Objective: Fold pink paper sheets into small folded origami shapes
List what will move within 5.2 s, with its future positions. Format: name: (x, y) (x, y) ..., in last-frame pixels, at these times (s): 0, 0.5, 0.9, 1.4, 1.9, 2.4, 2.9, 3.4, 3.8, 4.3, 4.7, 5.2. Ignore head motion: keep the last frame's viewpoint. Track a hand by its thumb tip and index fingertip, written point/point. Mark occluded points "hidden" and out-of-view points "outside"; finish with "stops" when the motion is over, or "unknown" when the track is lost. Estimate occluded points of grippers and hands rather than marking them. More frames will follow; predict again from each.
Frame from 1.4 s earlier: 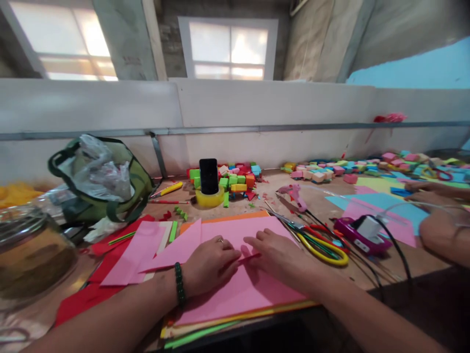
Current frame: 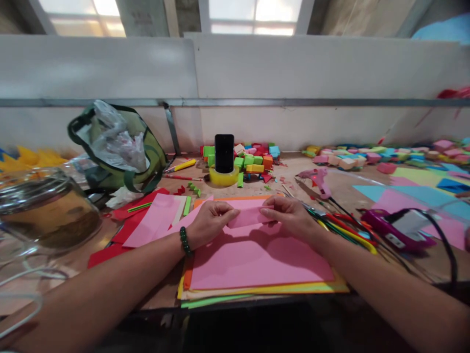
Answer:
small folded pink origami paper: (248, 217) (251, 215) (251, 214) (255, 220) (258, 217) (252, 215) (254, 222) (256, 221) (260, 218) (259, 213) (244, 210) (246, 208)
left hand: (240, 210)/(231, 227) (243, 211)/(243, 211) (245, 208)/(241, 215) (247, 218)/(250, 211) (250, 219)/(251, 213) (252, 213)/(250, 207) (246, 218)/(248, 200) (247, 219)/(245, 193) (243, 221)/(244, 215) (232, 211)/(238, 209) (239, 207)/(228, 184) (237, 204)/(231, 185)
right hand: (261, 211)/(262, 213) (263, 210)/(264, 214) (261, 212)/(263, 220) (260, 213)/(261, 223) (260, 211)/(262, 218) (253, 221)/(257, 221) (260, 208)/(265, 219) (262, 203)/(265, 214) (264, 199)/(262, 206) (267, 199)/(267, 200) (265, 204)/(269, 203) (269, 204)/(276, 210)

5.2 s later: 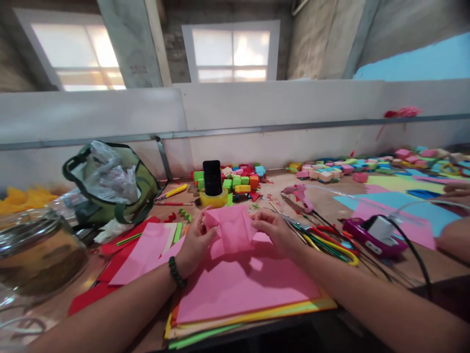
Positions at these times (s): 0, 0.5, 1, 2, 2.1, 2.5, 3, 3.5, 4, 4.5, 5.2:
small folded pink origami paper: (231, 229) (231, 244) (239, 255) (234, 242) (235, 239) (237, 236) (238, 232) (230, 229) (220, 254) (222, 244) (224, 248)
left hand: (222, 226)/(216, 208) (228, 236)/(220, 208) (224, 237)/(223, 209) (215, 221)/(214, 227) (210, 217)/(209, 222) (213, 217)/(209, 222) (226, 229)/(218, 217) (227, 229)/(229, 226) (220, 248)/(225, 242) (216, 239)/(220, 238) (217, 241)/(216, 248)
right hand: (251, 224)/(259, 228) (248, 229)/(242, 213) (245, 248)/(234, 228) (246, 238)/(239, 225) (250, 235)/(241, 221) (245, 231)/(233, 201) (240, 224)/(237, 220) (230, 217)/(234, 217) (235, 230)/(230, 221) (238, 234)/(237, 228) (234, 238)/(231, 235)

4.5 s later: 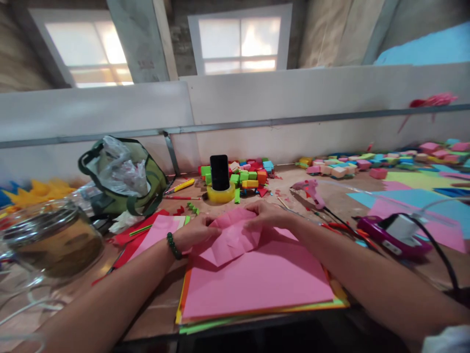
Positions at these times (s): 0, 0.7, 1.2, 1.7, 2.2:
small folded pink origami paper: (231, 238) (232, 243) (237, 247) (237, 247) (234, 250)
left hand: (224, 233)/(228, 232) (225, 236)/(224, 242) (224, 237)/(229, 239) (223, 237)/(224, 234) (225, 237)/(224, 240)
right hand: (246, 229)/(245, 223) (243, 232)/(240, 229) (245, 236)/(237, 230) (246, 235)/(238, 231) (246, 240)/(238, 234)

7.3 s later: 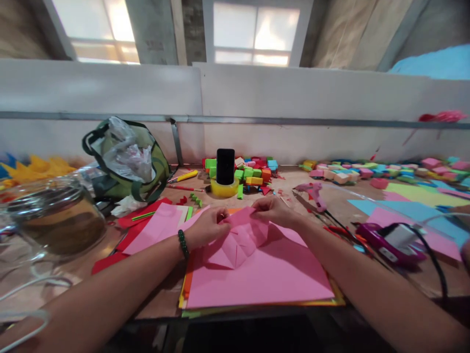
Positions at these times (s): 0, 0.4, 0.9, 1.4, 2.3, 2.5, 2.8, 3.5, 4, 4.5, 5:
small folded pink origami paper: (239, 237) (240, 242) (240, 248) (235, 259) (237, 252) (235, 247) (233, 239) (234, 248) (235, 246) (232, 253) (235, 233)
left hand: (231, 225)/(229, 225) (228, 230)/(227, 229) (230, 235)/(227, 234) (235, 243)/(235, 242) (238, 237)/(237, 239) (237, 235)/(239, 238) (237, 228)/(236, 231) (234, 229)/(234, 232) (231, 232)/(234, 233) (232, 232)/(235, 228) (240, 227)/(235, 196)
right hand: (251, 216)/(255, 217) (249, 227)/(251, 224) (250, 229)/(251, 224) (260, 229)/(245, 226) (245, 233)/(234, 210) (245, 231)/(235, 210) (247, 219)/(243, 202) (245, 228)/(244, 220) (242, 232)/(243, 229) (240, 226)/(238, 203) (257, 222)/(249, 222)

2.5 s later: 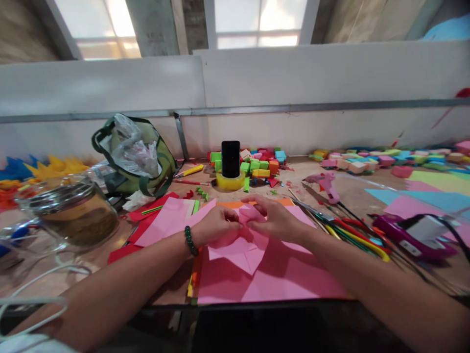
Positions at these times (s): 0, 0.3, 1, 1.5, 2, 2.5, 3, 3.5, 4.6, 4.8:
small folded pink origami paper: (242, 239) (239, 232) (241, 240) (241, 239) (238, 245) (241, 225) (246, 241) (251, 247) (242, 225) (248, 226)
left hand: (243, 227)/(245, 231) (243, 221)/(242, 224) (240, 221)/(240, 225) (237, 225)/(240, 226) (238, 225)/(241, 221) (246, 220)/(240, 188) (240, 220)/(250, 215) (243, 227)/(246, 233) (235, 208)/(235, 212) (241, 212)/(239, 217)
right hand: (252, 224)/(241, 203) (254, 212)/(249, 195) (251, 220)/(250, 213) (248, 225)/(249, 221) (246, 219)/(243, 195) (263, 215)/(255, 215) (252, 221)/(247, 224) (247, 223)/(246, 229) (248, 208)/(250, 208) (248, 211)/(252, 211)

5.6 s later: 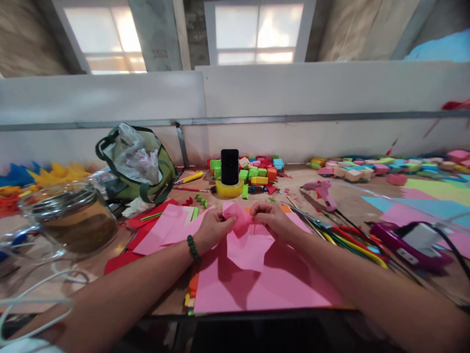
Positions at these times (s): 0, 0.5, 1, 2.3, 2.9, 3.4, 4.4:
small folded pink origami paper: (245, 236) (250, 251) (240, 248) (237, 237) (234, 234) (239, 240) (241, 244)
left hand: (237, 218)/(231, 226) (241, 233)/(242, 235) (237, 226)/(239, 231) (234, 217)/(233, 218) (237, 214)/(234, 213) (238, 217)/(236, 222) (238, 228)/(235, 237)
right hand: (254, 220)/(253, 217) (248, 225)/(246, 218) (244, 218)/(246, 222) (238, 197)/(237, 213) (241, 208)/(243, 214) (241, 208)/(239, 213) (240, 220)/(242, 223)

